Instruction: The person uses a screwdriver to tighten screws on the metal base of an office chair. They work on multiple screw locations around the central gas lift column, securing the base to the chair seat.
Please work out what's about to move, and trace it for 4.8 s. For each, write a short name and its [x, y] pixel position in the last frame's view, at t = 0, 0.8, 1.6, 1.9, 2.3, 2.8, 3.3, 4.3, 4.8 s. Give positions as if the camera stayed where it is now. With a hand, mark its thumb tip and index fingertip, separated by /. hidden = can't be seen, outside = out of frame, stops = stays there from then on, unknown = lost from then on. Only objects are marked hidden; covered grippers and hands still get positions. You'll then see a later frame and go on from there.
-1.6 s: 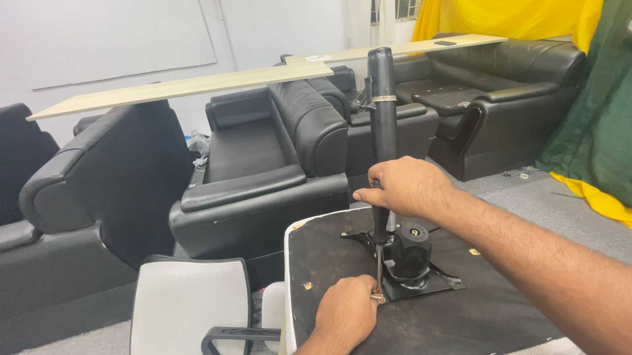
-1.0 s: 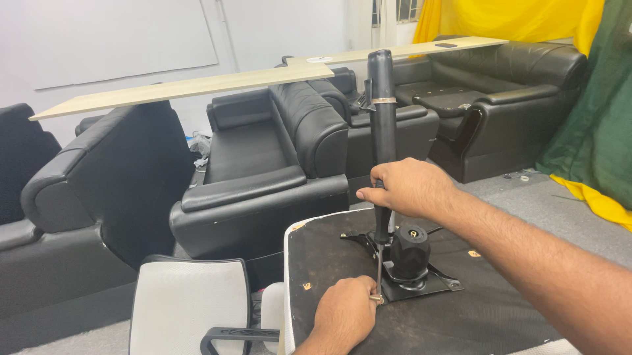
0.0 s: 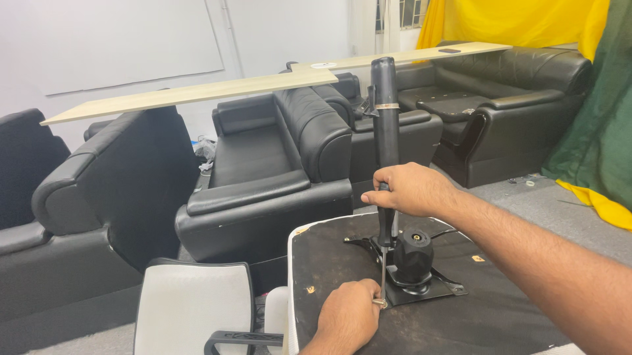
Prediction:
black-handled screwdriver: [385, 233] [381, 234] [381, 237] [383, 237] [377, 236] [373, 236] [382, 235] [378, 235] [391, 232]
right hand: [366, 201]/[384, 197] [372, 213]/[373, 190] [360, 209]/[374, 202] [376, 212]/[374, 195] [352, 210]/[378, 196] [358, 192]/[354, 193] [370, 204]/[358, 194] [362, 205]/[364, 199] [381, 196]/[382, 190]

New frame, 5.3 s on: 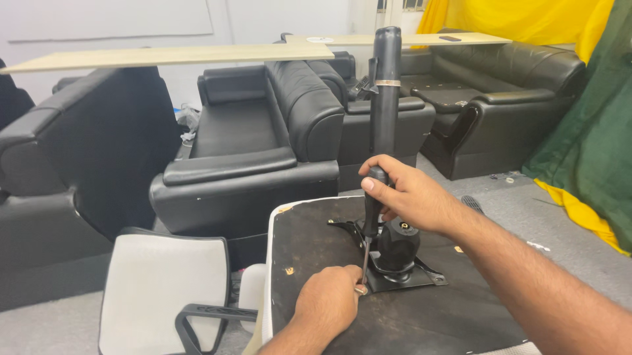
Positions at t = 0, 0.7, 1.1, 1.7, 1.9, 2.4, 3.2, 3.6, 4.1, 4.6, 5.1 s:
black-handled screwdriver: [370, 222] [362, 224] [366, 224] [370, 222] [370, 223] [368, 221] [360, 225] [366, 222] [360, 221] [369, 220] [354, 223]
right hand: [363, 182]/[361, 177] [350, 191]/[348, 167] [344, 199]/[357, 164] [356, 198]/[364, 166] [356, 197]/[364, 164] [352, 198]/[364, 164] [339, 192]/[345, 169] [358, 185]/[354, 165] [342, 185]/[347, 167] [360, 176]/[357, 157] [345, 191]/[345, 172]

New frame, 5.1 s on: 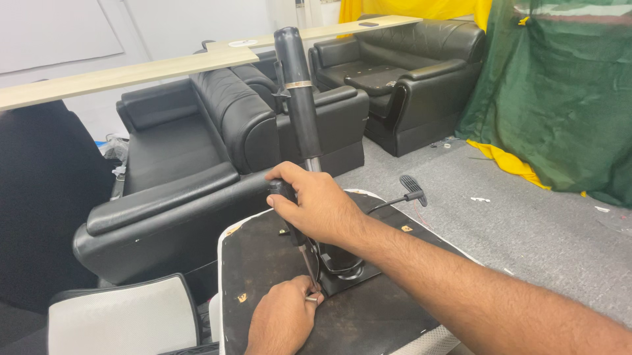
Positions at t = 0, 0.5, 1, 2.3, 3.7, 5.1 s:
right hand: [277, 204]/[276, 183] [276, 196]/[281, 176] [292, 197]/[296, 174] [284, 193]/[286, 176] stops

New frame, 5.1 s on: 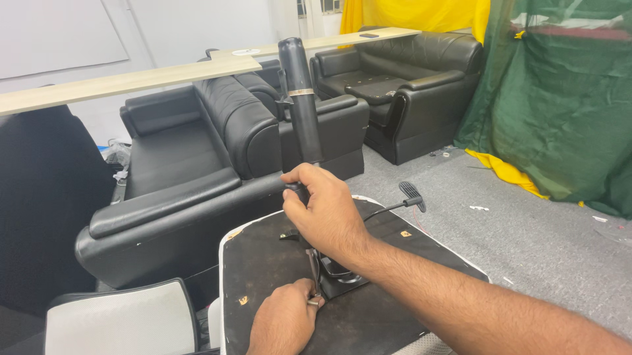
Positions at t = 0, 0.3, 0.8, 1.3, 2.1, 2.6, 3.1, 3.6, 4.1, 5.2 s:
right hand: [286, 192]/[287, 180] [272, 200]/[285, 179] [292, 193]/[294, 175] [291, 197]/[297, 177] [283, 195]/[287, 179] [297, 220]/[291, 177] [300, 208]/[300, 165] [282, 218]/[308, 172] [299, 223]/[298, 163] [300, 224]/[293, 170]

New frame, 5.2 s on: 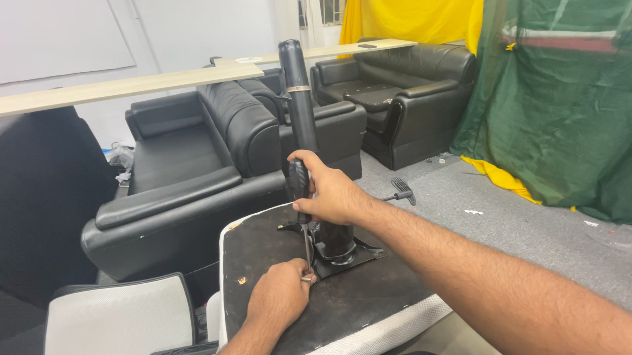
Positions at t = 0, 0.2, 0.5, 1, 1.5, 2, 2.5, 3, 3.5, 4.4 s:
right hand: [299, 207]/[293, 158] [298, 206]/[295, 160] [301, 202]/[312, 156] [289, 207]/[295, 153] [295, 203]/[287, 157] [292, 203]/[290, 158] [293, 204]/[288, 159] [293, 203]/[290, 158] [295, 202]/[294, 157] [292, 184]/[286, 154]

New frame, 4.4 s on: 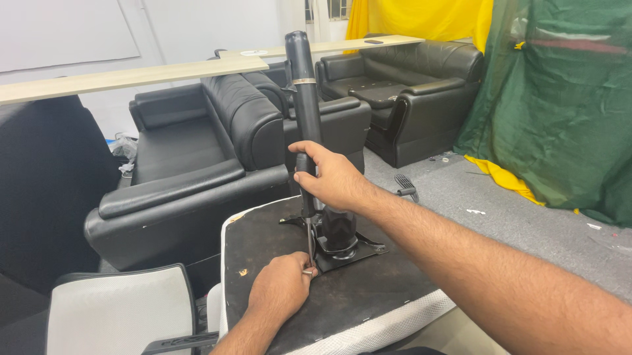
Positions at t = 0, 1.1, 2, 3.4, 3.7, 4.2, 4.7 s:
right hand: [296, 177]/[290, 147] [295, 182]/[289, 152] [310, 199]/[306, 151] [290, 170]/[293, 159] [294, 179]/[290, 155] [288, 173]/[300, 155] [302, 162]/[312, 139]

